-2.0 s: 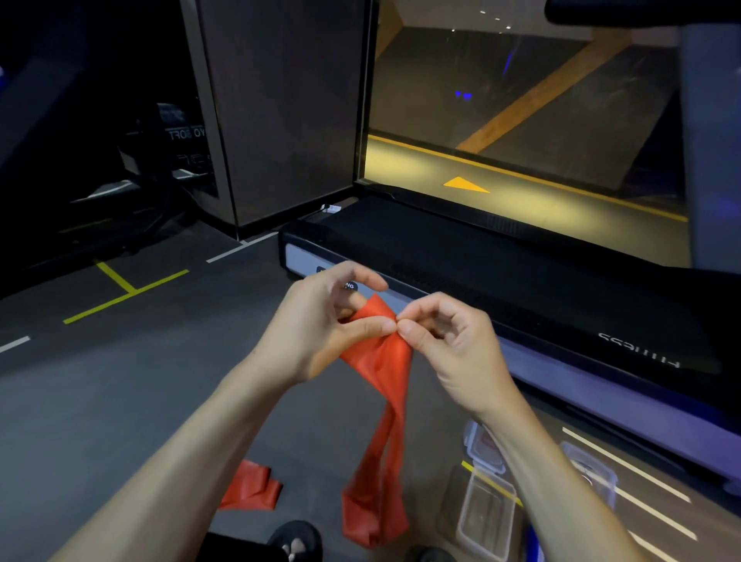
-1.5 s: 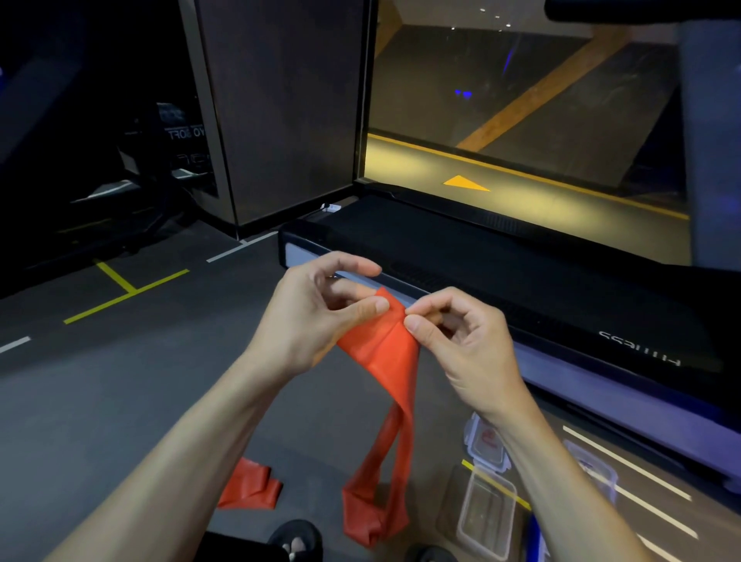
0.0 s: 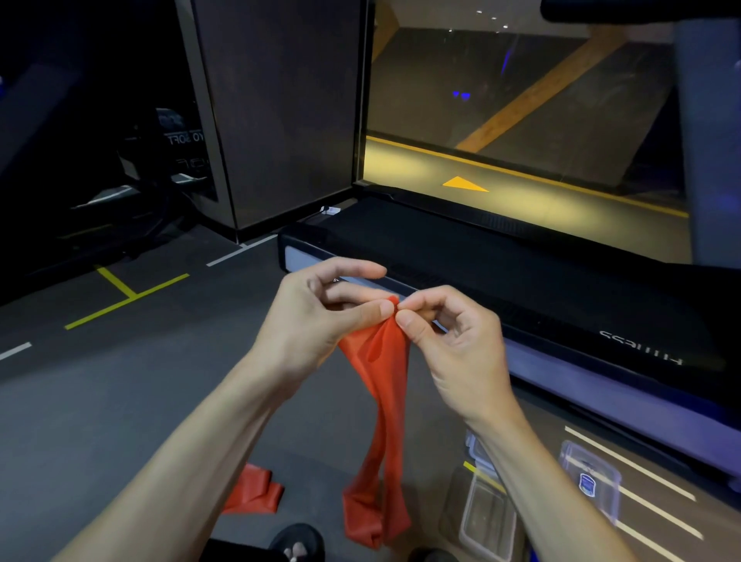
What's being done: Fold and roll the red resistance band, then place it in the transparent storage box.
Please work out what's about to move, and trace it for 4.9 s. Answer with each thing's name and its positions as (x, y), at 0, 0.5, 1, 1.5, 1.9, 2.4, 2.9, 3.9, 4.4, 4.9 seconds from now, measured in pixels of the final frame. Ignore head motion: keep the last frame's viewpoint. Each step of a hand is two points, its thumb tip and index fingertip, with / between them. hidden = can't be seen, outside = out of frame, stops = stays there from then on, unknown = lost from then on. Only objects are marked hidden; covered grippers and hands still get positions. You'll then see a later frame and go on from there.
red resistance band: (390, 411) (379, 417) (381, 418) (384, 420) (390, 420) (404, 400) (409, 380) (410, 130) (398, 101) (413, 131)
left hand: (393, 308)/(382, 275) (389, 314)/(386, 282) (389, 319)/(389, 291) (390, 317)/(394, 290) (391, 321)/(396, 284) (397, 302)/(384, 277) (421, 289)/(409, 266) outside outside (406, 27)/(409, 40)
right hand: (398, 319)/(402, 315) (402, 317)/(405, 314) (397, 316)/(402, 311) (396, 316)/(396, 304) (409, 302)/(408, 301) (427, 276)/(424, 278) (435, 265)/(433, 268) outside outside outside

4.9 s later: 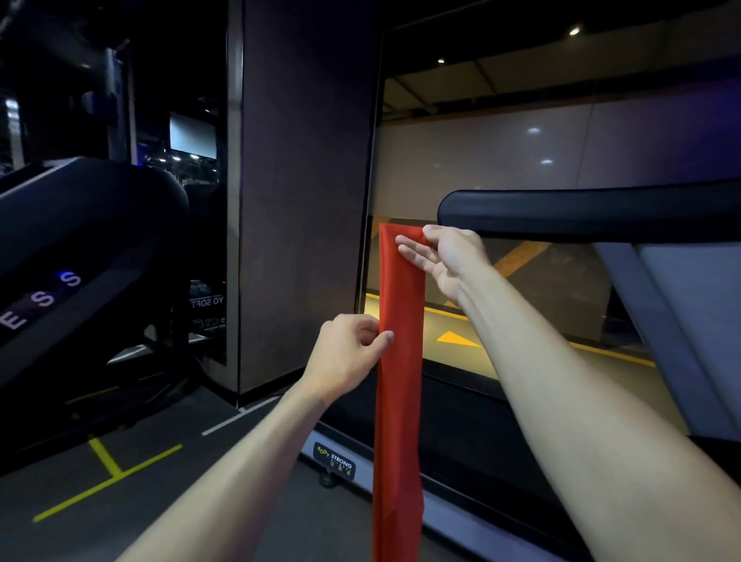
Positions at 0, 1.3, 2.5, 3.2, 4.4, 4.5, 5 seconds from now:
red resistance band: (399, 394) (384, 425) (377, 492) (375, 511) (387, 516) (392, 514) (400, 509)
left hand: (392, 332)/(394, 335) (366, 400)/(370, 402) (380, 382)/(371, 373) (379, 392)/(371, 382) (389, 407)/(385, 393) (384, 400)/(388, 392) (395, 407)/(391, 382)
right hand: (427, 235)/(423, 231) (441, 244)/(438, 239) (393, 492)/(394, 494) (406, 435)/(404, 437) (440, 405)/(433, 408) (444, 402)/(437, 405) (434, 408)/(430, 409)

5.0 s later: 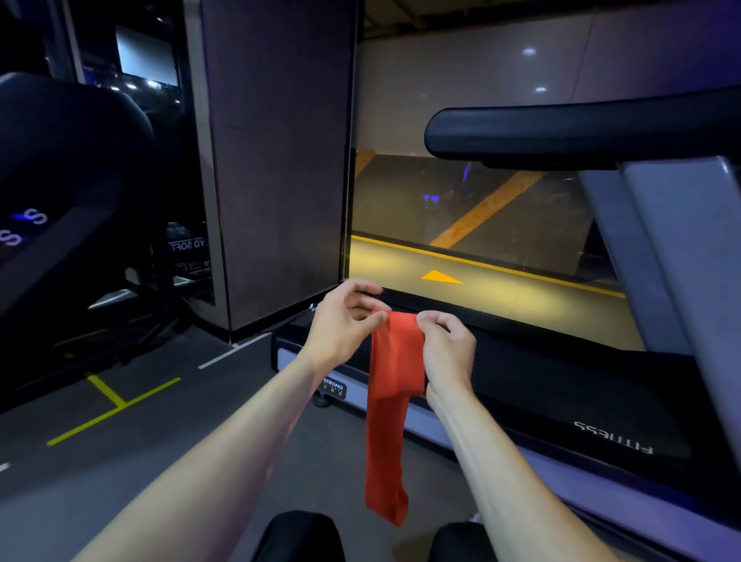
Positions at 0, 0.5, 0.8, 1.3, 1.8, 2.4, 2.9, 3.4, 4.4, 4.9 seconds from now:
red resistance band: (389, 400) (386, 391) (405, 377) (392, 366) (396, 367) (398, 368) (396, 364) (395, 371) (397, 371) (397, 381)
left hand: (384, 316)/(379, 294) (389, 283)/(388, 270) (360, 309)/(371, 303) (386, 347)/(383, 342) (379, 372)/(369, 354) (390, 382)/(396, 384) (383, 370)/(384, 360) (382, 371)/(383, 386) (380, 395)/(382, 400) (376, 408)/(384, 402)
right hand: (420, 315)/(416, 316) (430, 284)/(428, 284) (438, 266)/(434, 264) (435, 265)/(431, 259) (427, 252)/(423, 249) (431, 251)/(428, 247) (423, 246)/(421, 243) (428, 250)/(426, 247) (434, 259)/(432, 254) (436, 270)/(435, 268)

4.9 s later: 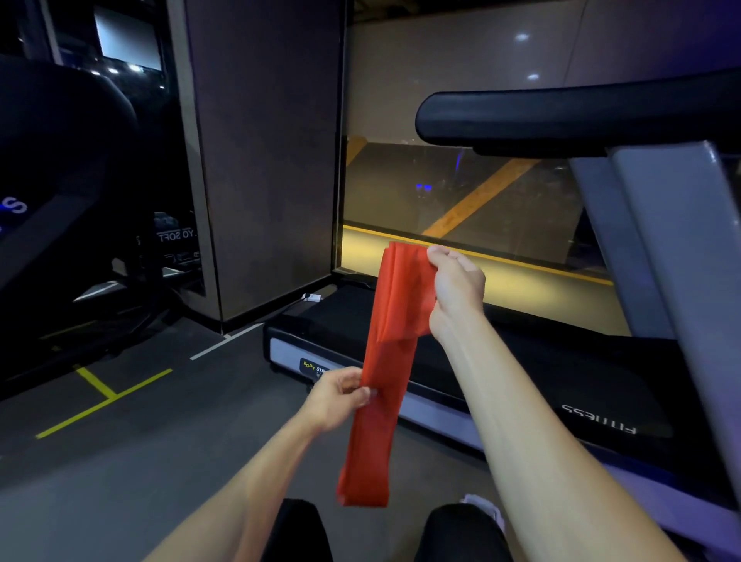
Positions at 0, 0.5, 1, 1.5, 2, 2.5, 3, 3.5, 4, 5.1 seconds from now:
red resistance band: (388, 365) (366, 472) (360, 442) (373, 453) (383, 426) (398, 423) (391, 427) (400, 420) (397, 424) (375, 378)
left hand: (368, 393)/(375, 387) (337, 396)/(339, 383) (346, 376)/(340, 351) (360, 421)/(333, 356) (357, 366)/(360, 345) (367, 436)/(346, 364) (352, 379)/(364, 362) (406, 396)/(390, 356) (384, 381)/(386, 362) (355, 445)/(347, 420)
right hand: (426, 254)/(425, 252) (369, 442)/(366, 436) (383, 416)/(389, 415) (400, 444)/(403, 442) (401, 401)/(401, 401) (427, 384)/(428, 385) (421, 386)/(420, 387) (436, 365)/(432, 367) (420, 368)/(420, 372) (397, 326)/(394, 323)

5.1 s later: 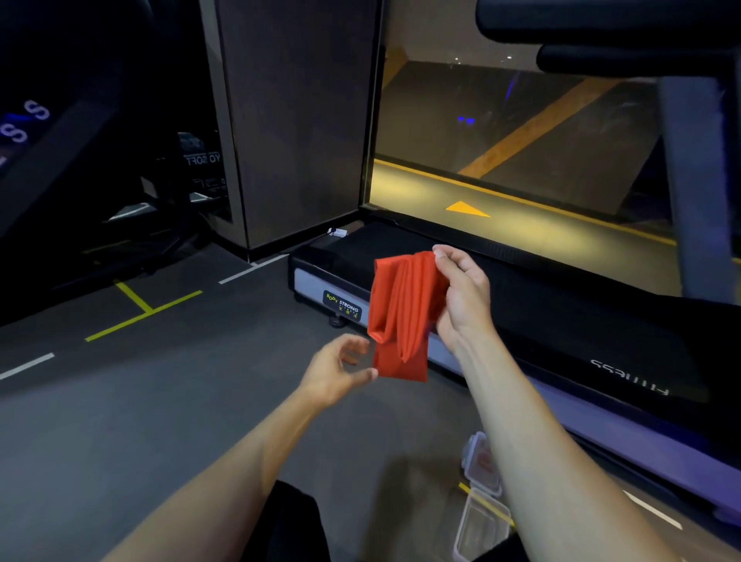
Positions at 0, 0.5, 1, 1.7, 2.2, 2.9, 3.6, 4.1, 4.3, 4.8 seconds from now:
red resistance band: (403, 311) (400, 315) (399, 317) (398, 328) (395, 323) (394, 334) (377, 301) (380, 317) (382, 319) (382, 324)
left hand: (376, 376)/(369, 351) (386, 377)/(375, 370) (387, 390)/(387, 381) (397, 412)/(391, 398) (378, 388)/(385, 376) (387, 420)/(389, 416) (334, 365)/(333, 350) (352, 376)/(355, 380) (359, 387)/(346, 386) (367, 368)/(365, 389)
right hand: (432, 256)/(430, 252) (429, 255)/(422, 252) (424, 264)/(419, 256) (423, 279)/(418, 271) (424, 274)/(418, 262) (415, 278)/(412, 268) (398, 233)/(392, 230) (401, 248)/(396, 245) (404, 256)/(400, 250) (410, 261)/(406, 255)

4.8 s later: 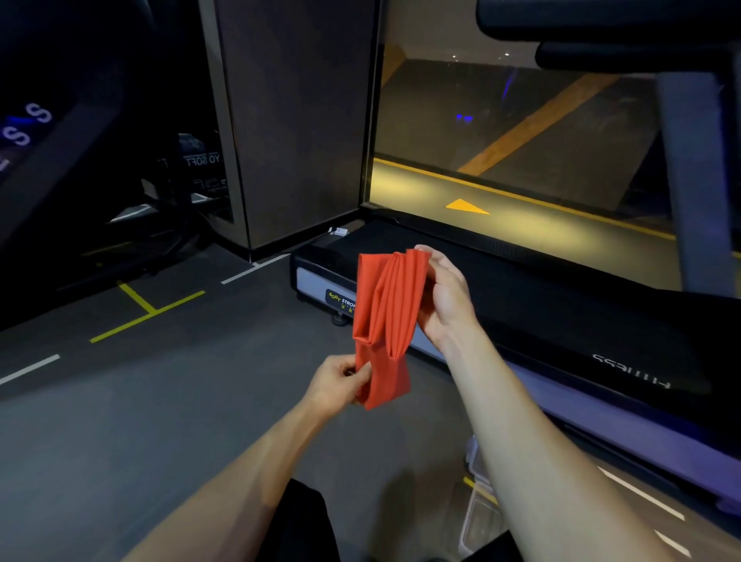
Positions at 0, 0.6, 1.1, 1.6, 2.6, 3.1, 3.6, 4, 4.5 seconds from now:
red resistance band: (388, 320) (396, 319) (402, 309) (403, 321) (395, 367) (376, 419) (376, 433) (376, 424) (375, 426)
left hand: (374, 363)/(372, 383) (377, 352)/(369, 373) (381, 371)/(378, 372) (386, 384)/(389, 378) (365, 393)/(373, 394) (356, 390)/(365, 381) (377, 412)/(372, 412) (362, 410)/(365, 414) (370, 422)/(363, 417)
right hand: (415, 257)/(411, 251) (426, 256)/(418, 250) (433, 263)/(425, 251) (429, 280)/(425, 269) (401, 325)/(401, 323) (385, 401)/(385, 399) (384, 421)/(383, 422) (387, 407)/(389, 407) (383, 411)/(384, 409)

